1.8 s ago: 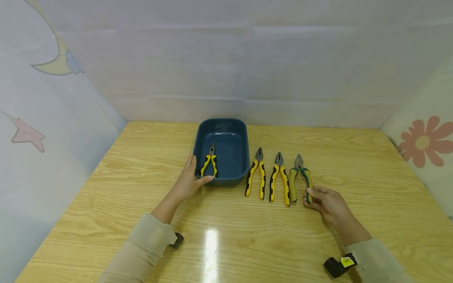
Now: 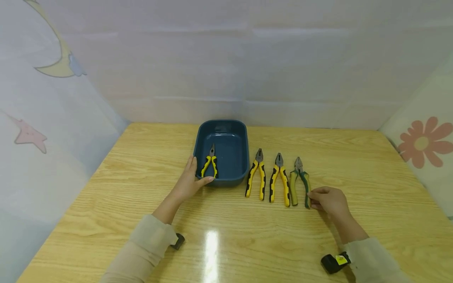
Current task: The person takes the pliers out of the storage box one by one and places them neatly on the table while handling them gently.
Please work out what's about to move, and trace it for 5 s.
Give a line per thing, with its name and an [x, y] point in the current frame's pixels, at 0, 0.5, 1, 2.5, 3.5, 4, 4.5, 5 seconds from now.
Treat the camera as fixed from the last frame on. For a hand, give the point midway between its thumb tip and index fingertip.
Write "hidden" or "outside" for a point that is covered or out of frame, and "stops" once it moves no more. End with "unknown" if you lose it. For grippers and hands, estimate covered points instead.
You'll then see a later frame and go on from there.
right hand: [314, 194] [314, 186] [298, 181] [256, 163] [240, 159] [234, 157] [226, 157] [221, 159]

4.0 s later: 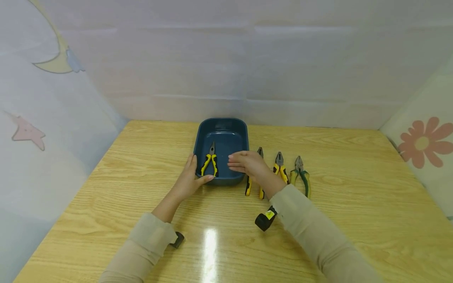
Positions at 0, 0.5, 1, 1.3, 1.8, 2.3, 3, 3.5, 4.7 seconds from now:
yellow and black needle-nose pliers: [212, 157] [212, 157] [212, 157] [212, 157] [212, 157] [211, 157] [211, 157] [210, 156] [220, 144]
right hand: [234, 156] [226, 156] [221, 157] [221, 158] [220, 160] [219, 163] [216, 167] [216, 167] [225, 159]

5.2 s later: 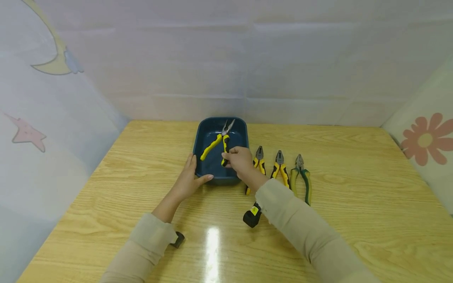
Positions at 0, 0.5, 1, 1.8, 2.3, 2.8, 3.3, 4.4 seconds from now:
yellow and black needle-nose pliers: [222, 138] [229, 136] [235, 136] [253, 141] [260, 144] [270, 147] [279, 151] [303, 160]
right hand: [228, 153] [235, 153] [240, 154] [260, 161] [265, 166] [279, 168] [286, 172] [309, 180]

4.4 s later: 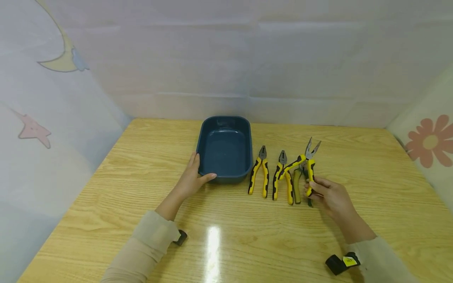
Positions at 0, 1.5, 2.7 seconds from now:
yellow and black needle-nose pliers: [306, 160] [332, 177] hidden
right hand: [313, 180] [347, 196] unknown

